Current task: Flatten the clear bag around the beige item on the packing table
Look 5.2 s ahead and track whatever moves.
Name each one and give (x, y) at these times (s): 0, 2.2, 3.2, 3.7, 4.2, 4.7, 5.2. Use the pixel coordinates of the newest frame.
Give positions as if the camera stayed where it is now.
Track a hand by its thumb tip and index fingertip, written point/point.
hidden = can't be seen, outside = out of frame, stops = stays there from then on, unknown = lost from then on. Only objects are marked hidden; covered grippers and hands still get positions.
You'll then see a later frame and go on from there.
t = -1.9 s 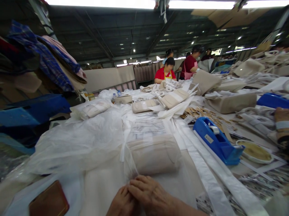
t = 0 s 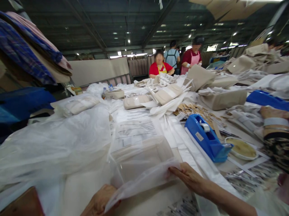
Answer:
beige item in clear plastic bag: (142, 161) (140, 161) (142, 154) (144, 152) (146, 151) (146, 157) (143, 160)
left hand: (120, 198)/(119, 208) (110, 175)/(117, 160) (143, 151)/(140, 144) unknown
right hand: (169, 170)/(165, 181) (169, 154)/(174, 163) (172, 156)/(164, 149) (221, 141)/(219, 141) (239, 146)/(236, 152) (225, 166)/(224, 172) (151, 154)/(153, 151)

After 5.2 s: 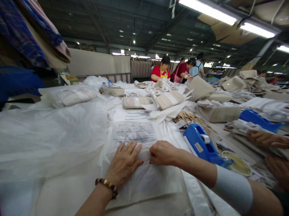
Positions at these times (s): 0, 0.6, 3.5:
right hand: (150, 161)/(152, 158) (147, 193)/(143, 171) unknown

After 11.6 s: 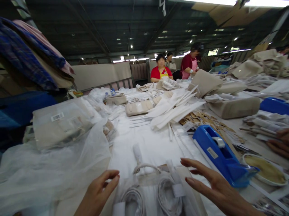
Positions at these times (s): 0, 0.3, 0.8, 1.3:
left hand: (118, 181)/(119, 178) (139, 172)/(139, 168) (147, 169)/(147, 161) (148, 171)/(146, 158)
right hand: (188, 179)/(180, 162) (154, 168)/(151, 168) (156, 166)/(152, 170) (144, 150)/(143, 149)

